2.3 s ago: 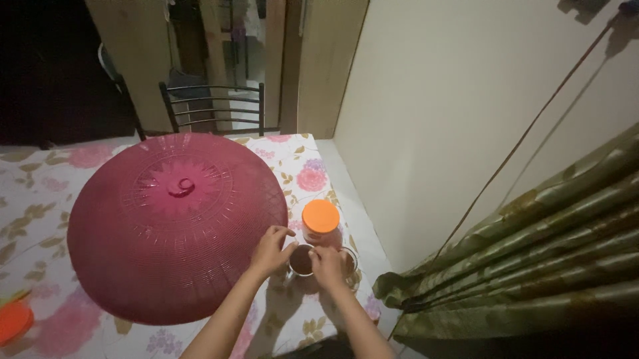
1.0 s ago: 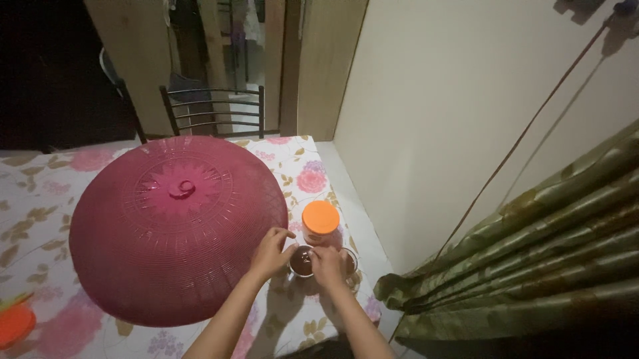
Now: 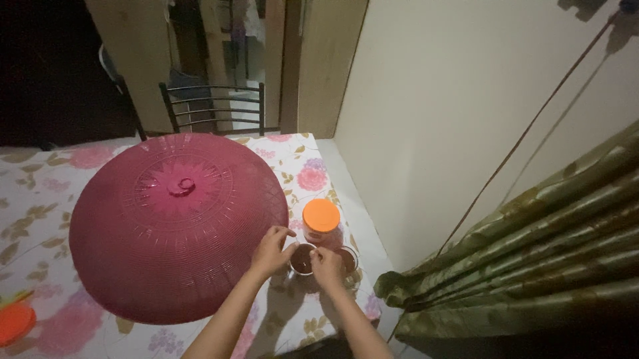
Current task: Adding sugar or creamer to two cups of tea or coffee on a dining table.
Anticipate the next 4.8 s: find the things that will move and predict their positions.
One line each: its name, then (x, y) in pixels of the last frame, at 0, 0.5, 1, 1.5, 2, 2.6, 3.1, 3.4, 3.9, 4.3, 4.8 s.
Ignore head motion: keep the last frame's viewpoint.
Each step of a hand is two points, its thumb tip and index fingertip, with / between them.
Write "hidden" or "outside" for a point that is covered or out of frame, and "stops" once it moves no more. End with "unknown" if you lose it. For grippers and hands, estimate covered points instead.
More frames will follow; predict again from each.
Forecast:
small metal teaspoon: (310, 260) (315, 253) (313, 247) (313, 251) (322, 227) (282, 227) (95, 321) outside outside (48, 323) (200, 239)
left hand: (297, 247)/(295, 238) (295, 248)/(293, 238) (294, 248)/(292, 239) (290, 249)/(288, 240) (286, 250)/(284, 240) (227, 272)/(219, 264) outside outside outside outside (135, 298)/(130, 290)
right hand: (313, 253)/(311, 256) (327, 246)/(321, 248) (321, 242)/(319, 243) (324, 250)/(321, 248) (339, 249)/(332, 243) (290, 247)/(287, 246) (128, 336)/(126, 340) outside outside (57, 351)/(55, 356) (208, 255)/(208, 253)

